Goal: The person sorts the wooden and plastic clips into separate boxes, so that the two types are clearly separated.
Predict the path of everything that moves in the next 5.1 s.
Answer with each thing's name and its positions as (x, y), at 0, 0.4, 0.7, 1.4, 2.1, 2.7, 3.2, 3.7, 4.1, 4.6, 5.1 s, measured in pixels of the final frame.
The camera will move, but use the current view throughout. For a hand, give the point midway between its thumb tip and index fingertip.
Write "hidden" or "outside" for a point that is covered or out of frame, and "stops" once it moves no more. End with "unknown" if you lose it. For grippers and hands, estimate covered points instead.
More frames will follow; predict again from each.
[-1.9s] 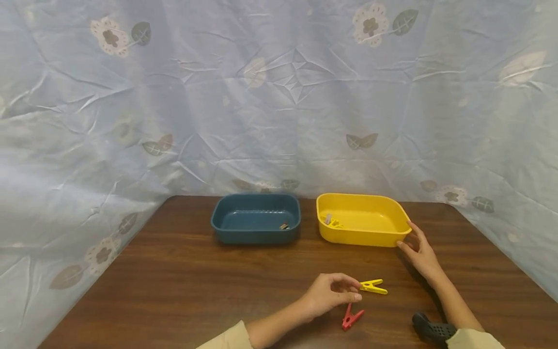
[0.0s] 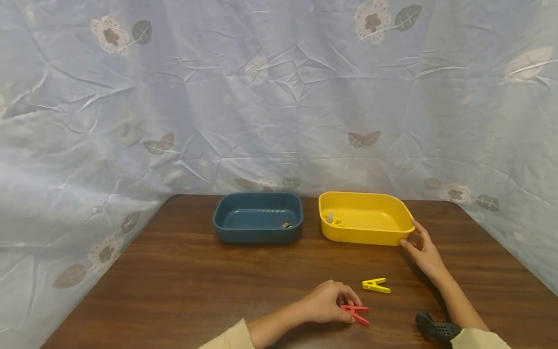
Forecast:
red plastic clothespin: (354, 312) (354, 312) (355, 312) (355, 312) (352, 298) (351, 268) (351, 255) (349, 241) (347, 225) (342, 214) (339, 216)
left hand: (355, 314) (356, 314) (355, 313) (356, 314) (352, 297) (351, 270) (351, 256) (351, 241) (350, 225) (344, 214) (341, 216)

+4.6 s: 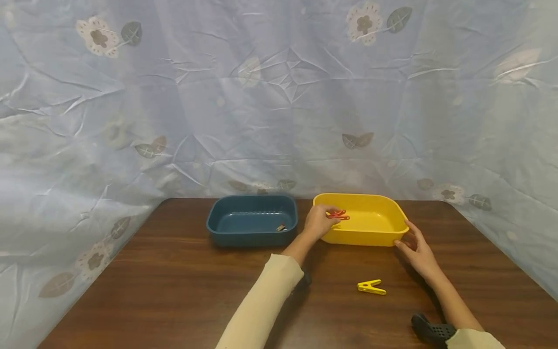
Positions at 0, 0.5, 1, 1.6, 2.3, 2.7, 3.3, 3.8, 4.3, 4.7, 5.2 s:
left hand: (339, 215) (336, 218) (335, 218) (334, 211) (361, 247) (372, 276) (367, 288) (367, 285) (368, 285) stops

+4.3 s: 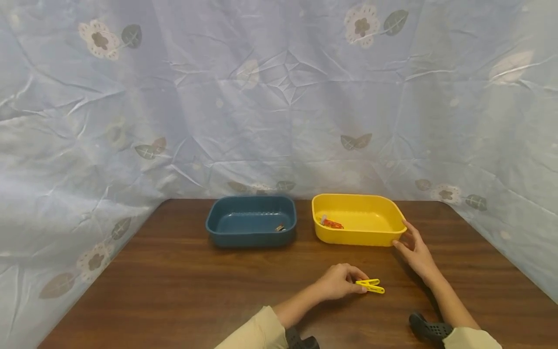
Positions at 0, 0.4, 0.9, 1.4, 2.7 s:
yellow plastic clothespin: (369, 285) (370, 284) (371, 280) (370, 264) (350, 218)
left hand: (366, 284) (366, 284) (367, 281) (365, 264) (349, 218)

